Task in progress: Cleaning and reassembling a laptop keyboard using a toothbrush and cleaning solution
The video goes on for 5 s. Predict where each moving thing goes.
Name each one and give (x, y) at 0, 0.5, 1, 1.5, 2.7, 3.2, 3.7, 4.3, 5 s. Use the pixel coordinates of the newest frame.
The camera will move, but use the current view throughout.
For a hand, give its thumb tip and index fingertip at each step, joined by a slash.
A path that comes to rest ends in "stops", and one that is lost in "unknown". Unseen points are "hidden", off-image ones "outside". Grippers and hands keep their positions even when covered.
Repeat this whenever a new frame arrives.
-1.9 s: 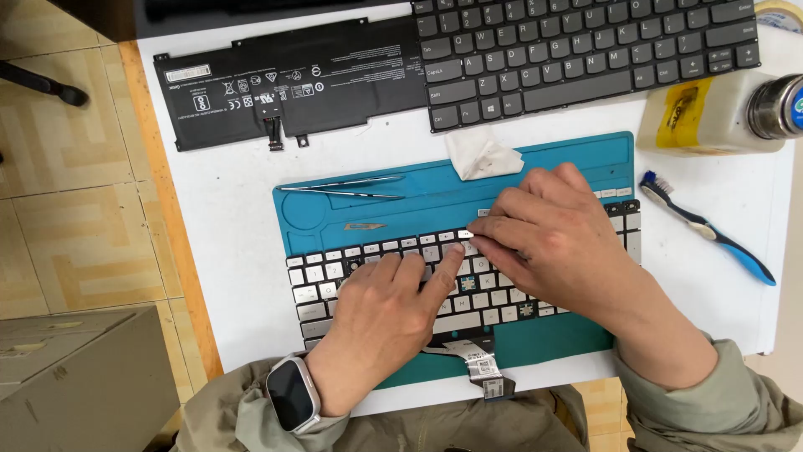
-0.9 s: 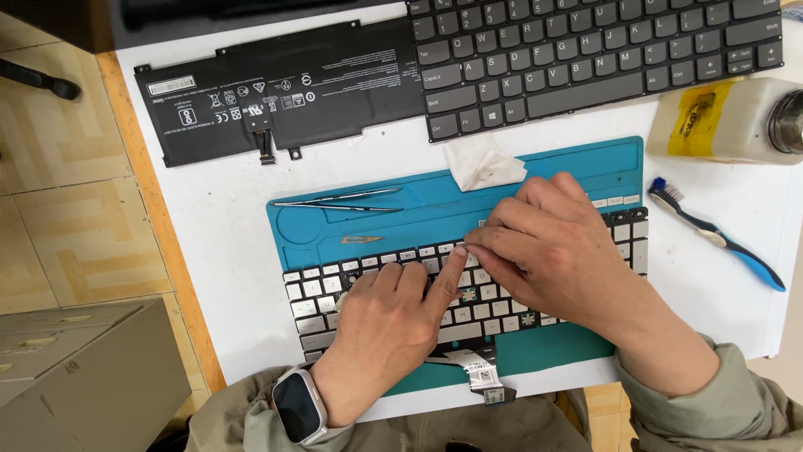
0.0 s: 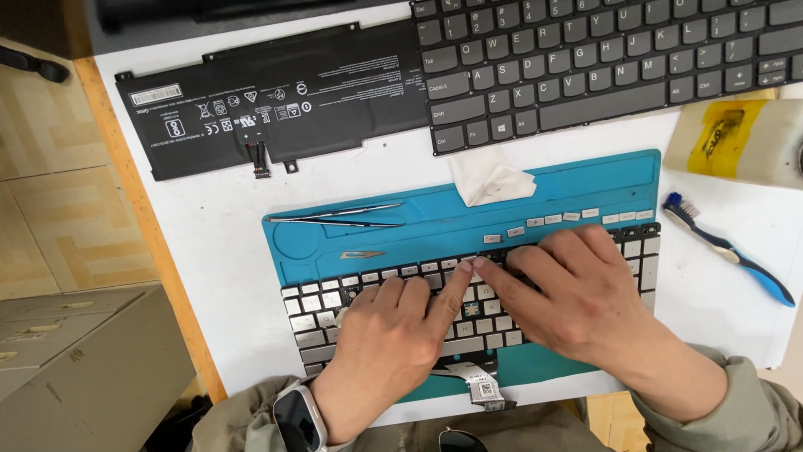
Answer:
blue and white toothbrush: (726, 251) (726, 251) (726, 251) (726, 251) (743, 253) (539, 293) (571, 287) (566, 285) (548, 286)
left hand: (426, 297)/(466, 262) (427, 296)/(459, 263) outside (362, 417)/(363, 436) (189, 282)/(161, 322) (239, 252)/(236, 281) (245, 252)/(237, 281) (246, 251)/(244, 282) (248, 253)/(249, 285)
right hand: (494, 272)/(479, 263) (500, 265)/(478, 258) (490, 271)/(474, 257) (488, 271)/(470, 258) (772, 264)/(765, 256) (568, 302)/(563, 287) (628, 298)/(592, 284) (634, 303)/(591, 283) (628, 290)/(578, 281)

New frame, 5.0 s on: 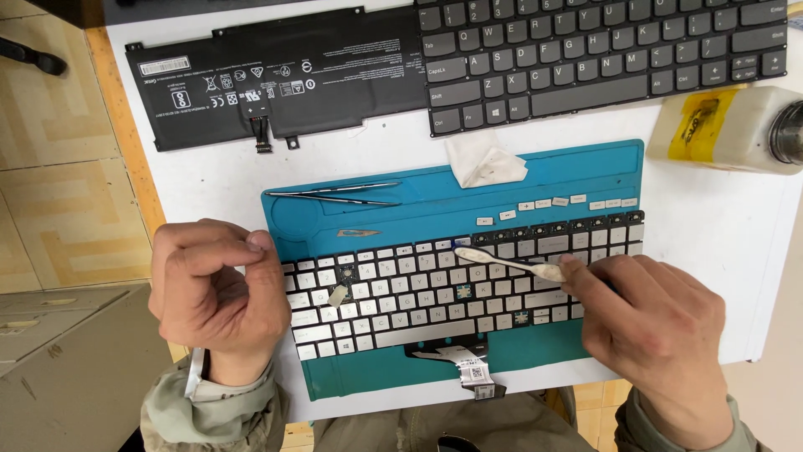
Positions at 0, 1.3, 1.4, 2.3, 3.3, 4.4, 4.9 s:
blue and white toothbrush: (542, 270) (548, 263) (566, 263) (552, 281) (696, 238) (693, 258) (693, 258)
crumpled white tissue: (484, 159) (484, 159) (484, 159) (484, 159) (484, 159) (471, 247) (469, 235)
left hand: (255, 223)/(254, 254) (251, 225)/(253, 255) (254, 226)/(253, 255) (249, 226)/(254, 258) (239, 231)/(243, 261) (260, 240)/(251, 266) (261, 239)/(251, 270)
right hand: (618, 274)/(570, 265) (619, 265)/(573, 260) (641, 273)/(592, 261) (586, 287)/(570, 284) (730, 242)/(746, 225) (493, 231)/(476, 239) (487, 243)/(466, 235)

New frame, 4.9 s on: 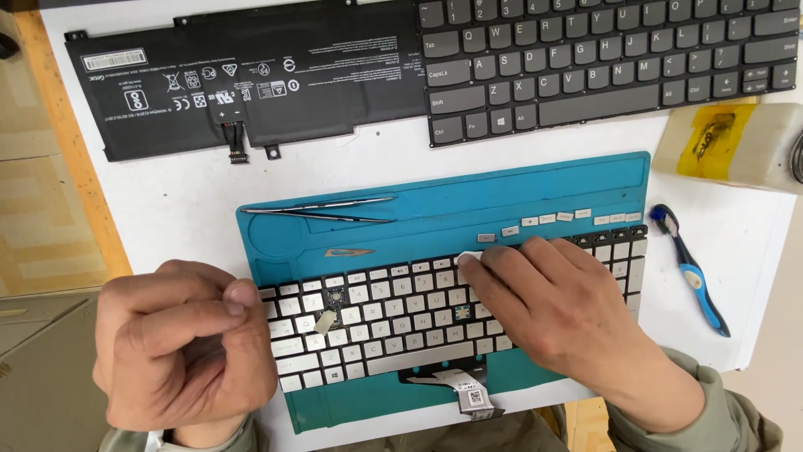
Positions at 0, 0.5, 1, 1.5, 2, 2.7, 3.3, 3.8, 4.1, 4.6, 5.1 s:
left hand: (241, 272)/(230, 310) (240, 270)/(230, 310) (237, 272)/(227, 309) (236, 270)/(227, 309) (235, 272)/(228, 306) (121, 241)/(108, 286) (125, 248)/(108, 280) (141, 236)/(129, 275) (164, 235)/(160, 270) (312, 219)/(321, 205) (308, 214)/(320, 203)
right hand: (491, 266)/(468, 259) (488, 271)/(474, 258) (494, 261)/(481, 256) (476, 260)/(467, 260) (490, 258)/(481, 256) (492, 273)/(492, 273) (538, 262)/(487, 264) (519, 262)/(473, 266) (515, 264)/(477, 270) stops

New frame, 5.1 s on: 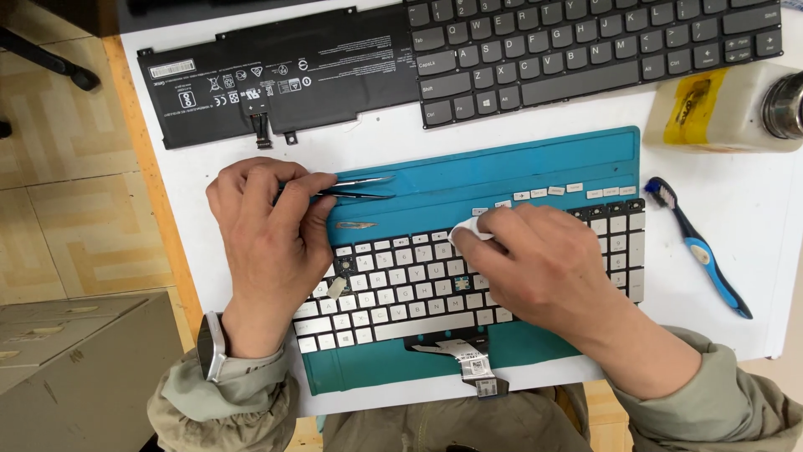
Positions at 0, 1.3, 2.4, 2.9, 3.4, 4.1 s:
crumpled white tissue: (469, 227) (507, 147) stops
left hand: (319, 186)/(328, 176) (336, 216)/(341, 239) (483, 352)/(500, 326) (268, 190)/(277, 178) (269, 182)/(276, 175) (268, 178)/(274, 172)
right hand: (499, 223)/(466, 233) (718, 284)/(702, 267) (551, 336)/(545, 332) (508, 225)/(492, 232) (511, 229)/(492, 228) (517, 222)/(490, 223)

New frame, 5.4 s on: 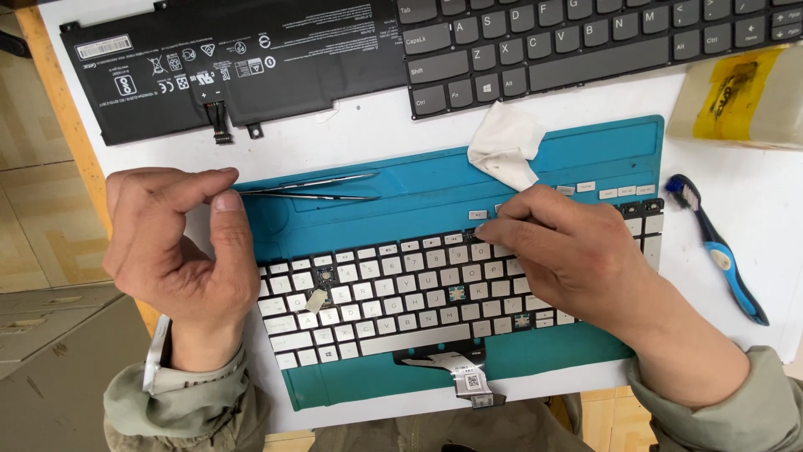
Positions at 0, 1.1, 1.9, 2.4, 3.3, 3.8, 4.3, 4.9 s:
left hand: (219, 190)/(233, 181) (219, 187)/(233, 181) (217, 184)/(227, 175) (211, 182)/(222, 173) (207, 183)/(221, 173) stops
right hand: (530, 225)/(485, 233) (514, 225)/(482, 235) (508, 216)/(474, 233) (510, 218)/(468, 234) (521, 223)/(468, 233) (519, 220)/(470, 230) (523, 223)/(474, 232) (529, 224)/(480, 228)

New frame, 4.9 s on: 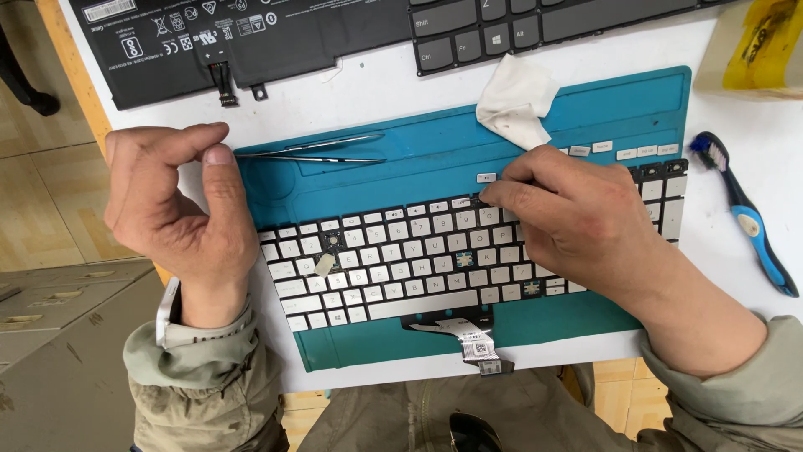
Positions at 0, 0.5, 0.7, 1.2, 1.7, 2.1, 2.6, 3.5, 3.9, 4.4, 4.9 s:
right hand: (543, 189)/(491, 194) (547, 190)/(493, 196) (541, 189)/(492, 197) (548, 190)/(495, 197) (552, 193)/(498, 200) (539, 187)/(493, 195) (541, 195)/(493, 201) (532, 188)/(484, 198) (525, 184)/(479, 195) (529, 187)/(482, 200) (533, 184)/(487, 197)

